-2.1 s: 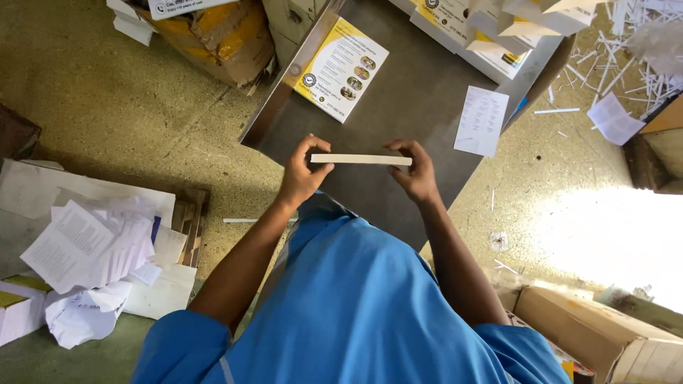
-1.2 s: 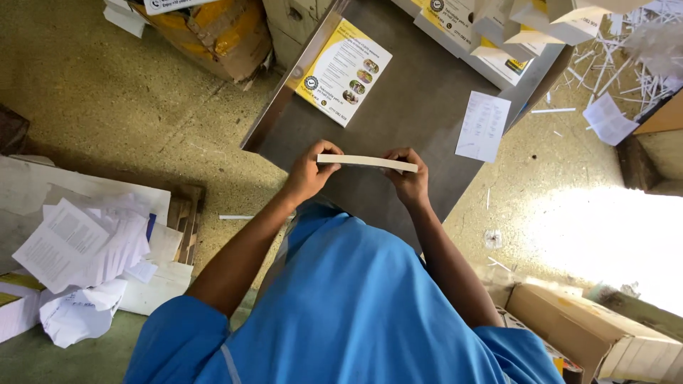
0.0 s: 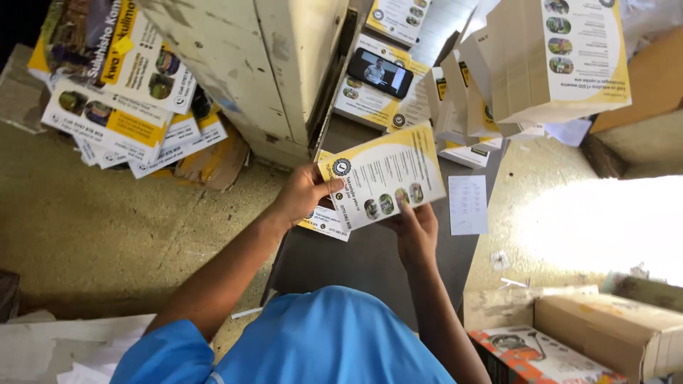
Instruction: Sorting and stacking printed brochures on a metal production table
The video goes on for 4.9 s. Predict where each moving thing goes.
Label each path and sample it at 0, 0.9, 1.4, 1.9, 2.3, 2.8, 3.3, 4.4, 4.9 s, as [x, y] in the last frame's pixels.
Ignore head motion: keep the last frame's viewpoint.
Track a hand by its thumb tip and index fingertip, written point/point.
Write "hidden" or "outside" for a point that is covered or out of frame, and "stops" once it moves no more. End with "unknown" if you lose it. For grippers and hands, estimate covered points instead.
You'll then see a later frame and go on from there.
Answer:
bundle of yellow-white brochures: [384, 176] outside outside [402, 2] [402, 2] hidden hidden hidden hidden
bundle of yellow-white brochures: [587, 48] [587, 48] [587, 48] [587, 48] [587, 48] [553, 43] [541, 110] [391, 209] [394, 200]
left hand: [347, 186]/[343, 176] [336, 211]/[338, 195] [336, 206]/[338, 192] [332, 216]/[335, 201] [432, 180]/[435, 170] unknown
right hand: [406, 202]/[407, 197] [426, 3]/outside [394, 26]/[407, 19] [468, 47]/[463, 58] [520, 91]/[572, 91] [574, 68]/[597, 100] [638, 150]/[637, 150] [408, 227]/[413, 220] [365, 201]/[383, 199]

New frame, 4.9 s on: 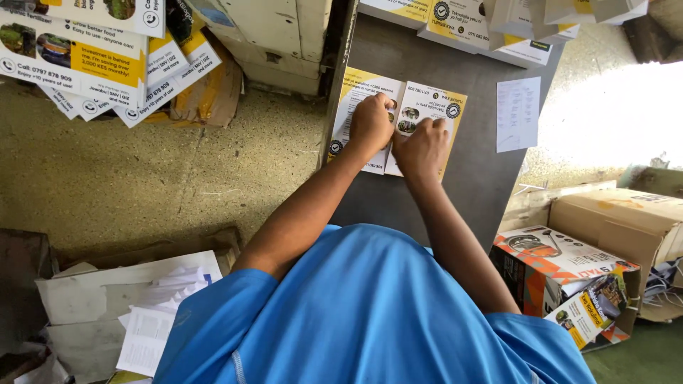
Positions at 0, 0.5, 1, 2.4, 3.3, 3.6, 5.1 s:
bundle of yellow-white brochures: [429, 126] [429, 128] [422, 133] [424, 135] [420, 135] [423, 135] outside
left hand: [384, 121]/[391, 109] [386, 120]/[385, 108] [387, 120]/[385, 110] [394, 146]/[392, 137] [393, 131]/[398, 128] [391, 126]/[391, 124] outside
right hand: [401, 134]/[422, 129] [410, 134]/[420, 138] [425, 137]/[428, 139] [431, 145]/[433, 143] [429, 144]/[433, 149] [430, 146]/[434, 152] unknown

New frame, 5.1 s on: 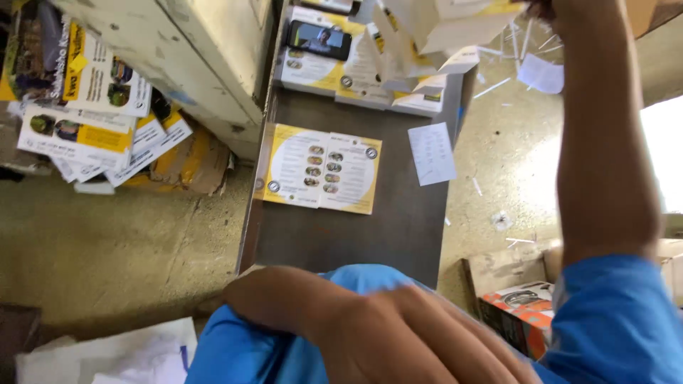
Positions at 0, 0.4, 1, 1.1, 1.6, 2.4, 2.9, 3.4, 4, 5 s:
bundle of yellow-white brochures: [350, 173] [350, 173] [343, 193] [345, 221] [355, 261] [313, 112] outside outside outside outside
left hand: [405, 367]/[447, 375] [352, 333]/[362, 322] [311, 275]/[305, 289] [322, 269]/[315, 273] [351, 285]/[342, 288] [304, 143]/[300, 141] [284, 166]/[282, 147] [281, 158]/[281, 141] [285, 169]/[286, 154] outside

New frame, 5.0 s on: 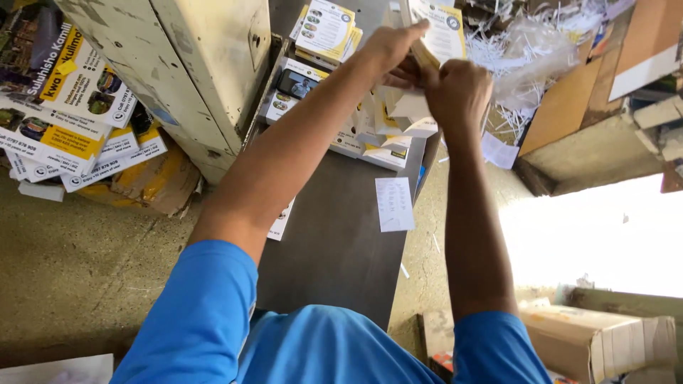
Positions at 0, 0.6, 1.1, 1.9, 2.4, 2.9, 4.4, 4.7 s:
bundle of yellow-white brochures: [438, 37] [395, 149] [324, 247] [319, 256] [323, 262] [326, 240] [331, 216] [331, 214]
left hand: [426, 23]/[424, 60] [379, 158]/[374, 145] [289, 267]/[280, 253] [299, 272]/[291, 265] [297, 272]/[291, 265] [297, 266]/[292, 265] [293, 202]/[291, 191] [290, 197]/[291, 190]
right hand: [431, 67]/[436, 88] [442, 141]/[481, 112] [345, 258]/[351, 248] [328, 267]/[338, 255] [333, 267]/[342, 254] [353, 240]/[359, 228] [335, 220]/[337, 219] [300, 202]/[311, 203]

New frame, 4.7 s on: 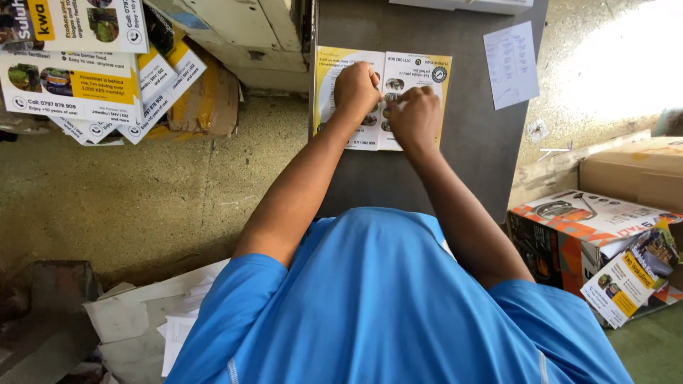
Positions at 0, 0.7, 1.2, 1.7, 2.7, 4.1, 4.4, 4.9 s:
bundle of yellow-white brochures: [414, 101] [414, 104] [416, 102] [419, 103] [416, 103] [418, 100] [419, 108] [433, 114]
few loose brochures: hidden hidden hidden hidden hidden hidden [418, 90] outside
left hand: [374, 98]/[377, 89] [374, 92]/[372, 85] [371, 98]/[373, 94] [384, 112]/[387, 99] [385, 114]/[380, 99] [386, 81]/[382, 94] [391, 97]/[391, 96] [468, 69]/[471, 61]
right hand: [392, 103]/[405, 101] [398, 102]/[409, 100] [416, 104]/[420, 104] [415, 105]/[416, 101] [408, 104]/[416, 111] [407, 106]/[413, 113] [427, 108]/[441, 95] outside

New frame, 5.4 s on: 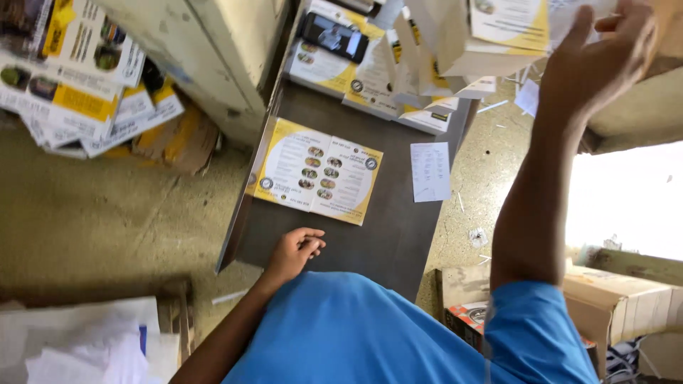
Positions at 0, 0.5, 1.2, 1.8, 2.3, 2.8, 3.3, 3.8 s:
bundle of yellow-white brochures: [347, 181] [339, 185] [334, 276] [326, 218] outside outside outside outside
left hand: [316, 241]/[323, 234] [297, 282]/[298, 276] [324, 295]/[321, 288] [304, 236]/[303, 233] [269, 209]/[268, 188] [266, 201]/[268, 179] [263, 200]/[265, 177] [291, 183]/[296, 165]
right hand: [579, 16]/[583, 31] [350, 171]/[348, 141] [338, 261]/[325, 230] [350, 229]/[350, 218] outside outside outside [447, 46]/[488, 39]

